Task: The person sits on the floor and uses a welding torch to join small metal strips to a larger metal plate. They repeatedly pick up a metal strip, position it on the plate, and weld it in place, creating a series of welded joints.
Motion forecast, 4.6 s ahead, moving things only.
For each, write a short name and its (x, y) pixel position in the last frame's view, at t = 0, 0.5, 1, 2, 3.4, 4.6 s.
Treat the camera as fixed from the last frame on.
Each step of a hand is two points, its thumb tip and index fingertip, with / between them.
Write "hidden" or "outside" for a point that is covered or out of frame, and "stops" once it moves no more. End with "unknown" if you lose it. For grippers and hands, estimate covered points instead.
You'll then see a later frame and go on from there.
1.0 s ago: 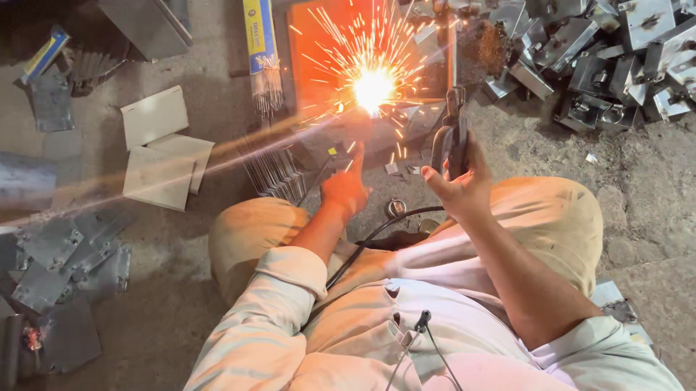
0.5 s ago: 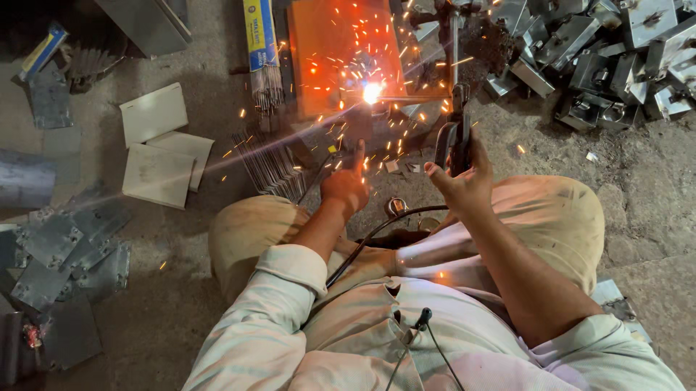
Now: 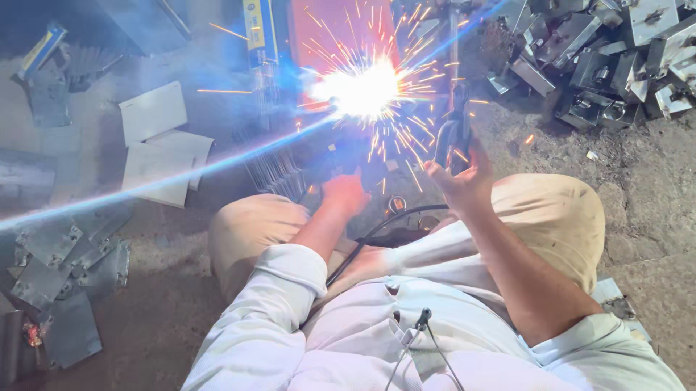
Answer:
black welding electrode holder with rod and cable: (457, 135) (458, 133) (458, 132) (357, 154) (306, 132) (309, 135)
left hand: (368, 197)/(355, 169) (365, 200)/(355, 196) (370, 203)/(356, 195) (415, 213)/(411, 199) (416, 204)/(426, 200) (416, 211)/(425, 201)
right hand: (427, 165)/(447, 133) (434, 160)/(451, 131) (434, 157)/(446, 133) (380, 182)/(369, 155) (321, 157)/(309, 131) (323, 159)/(311, 132)

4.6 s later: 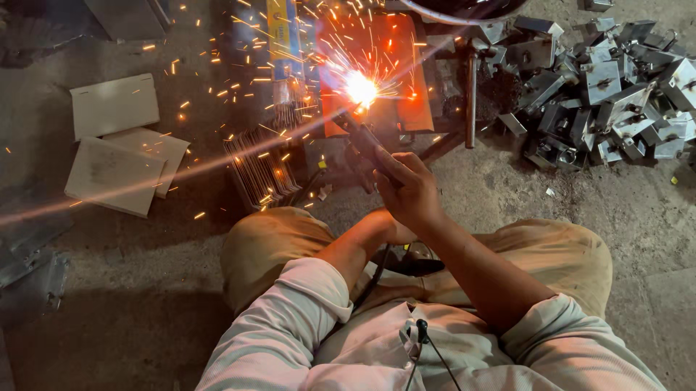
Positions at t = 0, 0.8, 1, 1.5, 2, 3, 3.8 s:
black welding electrode holder with rod and cable: (372, 149) (372, 151) (372, 152) (377, 170) (376, 163) stops
right hand: (378, 174)/(378, 146) (378, 175)/(379, 149) (378, 176)/(377, 150) (391, 195)/(387, 173) (393, 190)/(388, 169) stops

